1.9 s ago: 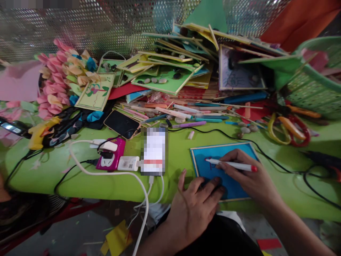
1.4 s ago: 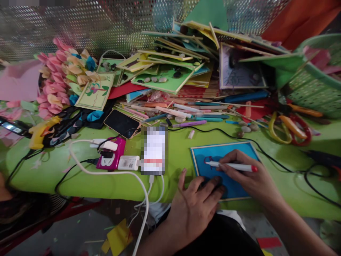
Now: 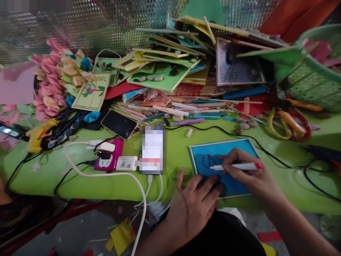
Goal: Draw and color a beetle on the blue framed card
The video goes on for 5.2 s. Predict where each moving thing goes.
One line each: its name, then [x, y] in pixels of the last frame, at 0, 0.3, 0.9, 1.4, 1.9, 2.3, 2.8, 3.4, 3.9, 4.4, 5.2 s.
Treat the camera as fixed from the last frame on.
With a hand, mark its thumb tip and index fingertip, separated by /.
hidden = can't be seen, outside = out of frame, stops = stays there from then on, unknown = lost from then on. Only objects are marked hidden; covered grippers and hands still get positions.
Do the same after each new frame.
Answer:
white marker with red end: [235, 166] [238, 166] [250, 160] [241, 159] [239, 159] [239, 159] [242, 160] [246, 162] [247, 165] [246, 167] [252, 165]
right hand: [219, 163]/[228, 169] [222, 162]/[230, 169] [232, 158]/[230, 156] [224, 156]/[230, 159] [221, 157]/[227, 159] [221, 156]/[228, 159] [225, 156]/[231, 159] [228, 157]/[235, 162] [228, 160]/[237, 166] [228, 165]/[237, 170] [236, 160]/[240, 165]

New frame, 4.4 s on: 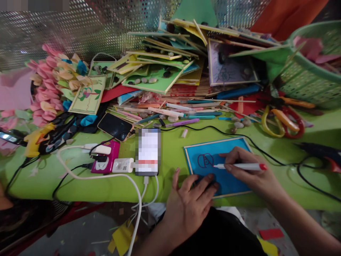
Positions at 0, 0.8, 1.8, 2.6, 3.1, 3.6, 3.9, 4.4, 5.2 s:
white marker with red end: [240, 166] [245, 164] [268, 154] [234, 153] [233, 154] [233, 154] [234, 154] [233, 155] [240, 154]
left hand: [212, 196]/[218, 186] [211, 196]/[218, 186] [184, 152]/[189, 147] [198, 188]/[201, 182] [201, 189]/[202, 182] [201, 189]/[202, 181] [202, 188]/[202, 182] [201, 189]/[202, 182] [209, 199]/[206, 187]
right hand: [222, 165]/[231, 169] [229, 160]/[234, 165] [258, 150]/[255, 150] [221, 150]/[228, 154] [219, 153]/[225, 156] stops

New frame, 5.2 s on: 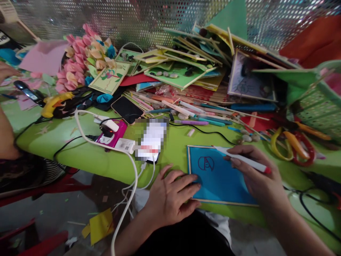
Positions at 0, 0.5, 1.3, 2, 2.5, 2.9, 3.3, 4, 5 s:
white marker with red end: [242, 163] [246, 163] [242, 161] [231, 161] [230, 160] [229, 160] [228, 159] [229, 158] [235, 160]

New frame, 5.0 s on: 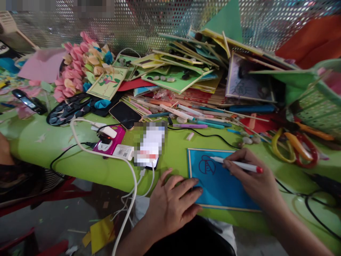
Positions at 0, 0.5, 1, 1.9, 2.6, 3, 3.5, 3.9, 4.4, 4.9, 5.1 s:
white marker with red end: [237, 164] [237, 166] [242, 159] [229, 159] [227, 160] [225, 159] [224, 160] [227, 161] [234, 158] stops
right hand: [222, 159]/[228, 163] [223, 161]/[229, 166] [231, 158]/[228, 155] [215, 156]/[222, 159] [212, 156]/[219, 160] [210, 156]/[217, 158] [209, 158]/[217, 161] [211, 157]/[219, 161] [218, 154]/[226, 159] stops

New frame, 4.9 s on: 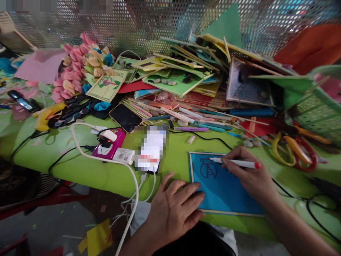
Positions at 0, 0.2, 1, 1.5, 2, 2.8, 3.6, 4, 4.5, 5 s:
white marker with red end: [235, 162] [236, 162] [238, 164] [235, 161] [233, 165] [231, 164] [223, 164] [234, 163] [232, 163] [238, 163]
right hand: [219, 157]/[227, 162] [220, 156]/[228, 162] [223, 158]/[230, 164] [222, 159]/[226, 158] [218, 161]/[224, 162] [216, 161]/[222, 162] [210, 162]/[214, 163] [220, 159]/[225, 162] [217, 159]/[222, 162] [223, 158]/[229, 163]

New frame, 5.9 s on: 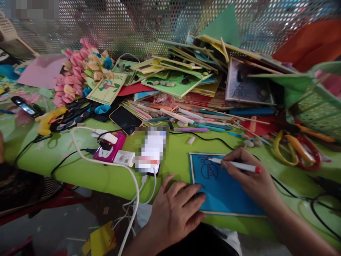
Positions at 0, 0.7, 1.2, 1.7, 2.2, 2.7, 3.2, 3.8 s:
white marker with red end: [234, 165] [232, 164] [256, 161] [238, 170] [231, 169] stops
left hand: [207, 209]/[206, 197] [206, 210]/[206, 197] [204, 208]/[205, 196] [201, 204]/[204, 193] [202, 205]/[205, 193] stops
right hand: [220, 160]/[226, 163] [217, 161]/[223, 164] [241, 156]/[243, 155] [223, 166]/[229, 168] [214, 165]/[223, 169] stops

